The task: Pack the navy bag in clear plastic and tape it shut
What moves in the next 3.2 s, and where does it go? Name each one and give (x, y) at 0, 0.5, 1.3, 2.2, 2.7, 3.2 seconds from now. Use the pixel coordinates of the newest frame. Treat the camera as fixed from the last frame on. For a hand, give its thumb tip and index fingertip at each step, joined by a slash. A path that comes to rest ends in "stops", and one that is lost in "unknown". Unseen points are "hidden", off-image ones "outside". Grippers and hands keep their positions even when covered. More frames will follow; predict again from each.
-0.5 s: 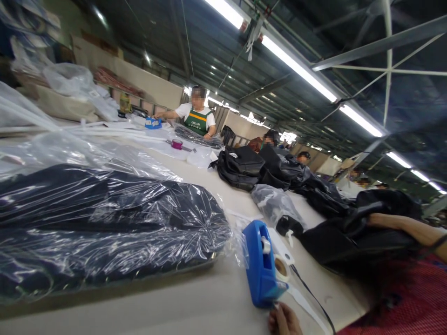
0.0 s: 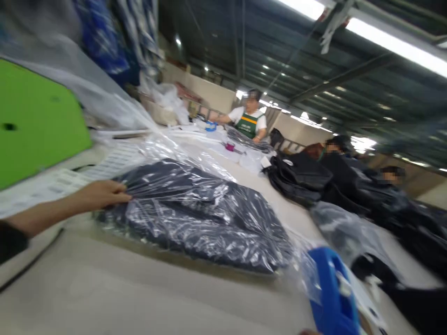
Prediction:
navy bag wrapped in clear plastic: hidden (195, 199) (180, 194) (194, 200) (207, 212) (220, 216)

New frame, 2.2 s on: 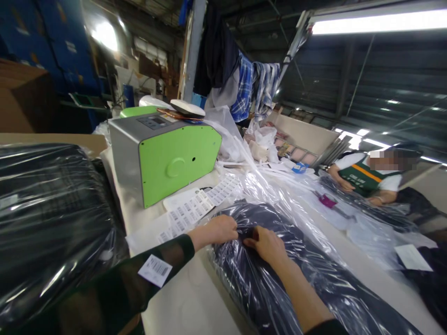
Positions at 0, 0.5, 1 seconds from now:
navy bag wrapped in clear plastic: (297, 277) (321, 316) outside
left hand: (234, 234)/(231, 238) (230, 232)/(229, 237) (246, 236)/(244, 232)

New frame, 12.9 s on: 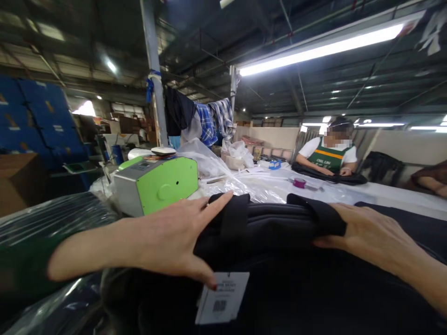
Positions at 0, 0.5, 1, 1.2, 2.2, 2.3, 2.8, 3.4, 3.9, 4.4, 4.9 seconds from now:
dark bag with handles and white hang tag: (262, 274) (268, 291) (261, 291) (265, 305) (262, 296) (262, 293) (264, 297) (264, 293) (273, 283) (267, 279) (266, 281)
left hand: (216, 273)/(228, 193) (206, 231)/(204, 216) (224, 199)/(227, 197) (242, 234)/(243, 227) (262, 224)/(263, 228) (261, 217)/(262, 229) (264, 239)/(261, 240) (255, 257)/(259, 255) (252, 253)/(258, 250) (246, 254)/(251, 248) (245, 253)/(253, 252)
right hand: (318, 232)/(321, 220) (334, 251)/(333, 226) (390, 278)/(390, 270) (343, 295)/(351, 287) (332, 256)/(328, 263) (337, 252)/(328, 267) (318, 268)/(321, 278) (314, 296)/(314, 291) (333, 315)/(321, 292) (348, 320)/(336, 302) (340, 316)/(319, 299)

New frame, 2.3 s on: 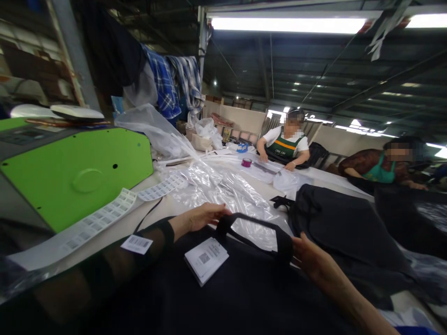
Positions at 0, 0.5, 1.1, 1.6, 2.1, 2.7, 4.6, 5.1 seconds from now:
dark bag with handles and white hang tag: (223, 293) (225, 293) (225, 283) (235, 278) (230, 285) (229, 284) (192, 241) (177, 233)
empty clear plastic bag: (230, 194) (230, 194) (230, 194) (230, 194) (230, 194) (230, 194) (236, 203) hidden
left hand: (227, 210)/(227, 220) (228, 230)/(225, 232) (218, 249)/(222, 244) (215, 252)/(222, 244) (206, 261)/(214, 249) (205, 259)/(216, 251) (209, 253)/(218, 245) (213, 250)/(218, 243)
right hand: (295, 238)/(284, 249) (276, 253)/(277, 259) (269, 275)/(269, 268) (286, 297)/(277, 273) (305, 313)/(293, 289) (296, 304)/(277, 286) (255, 223)/(258, 227) unknown

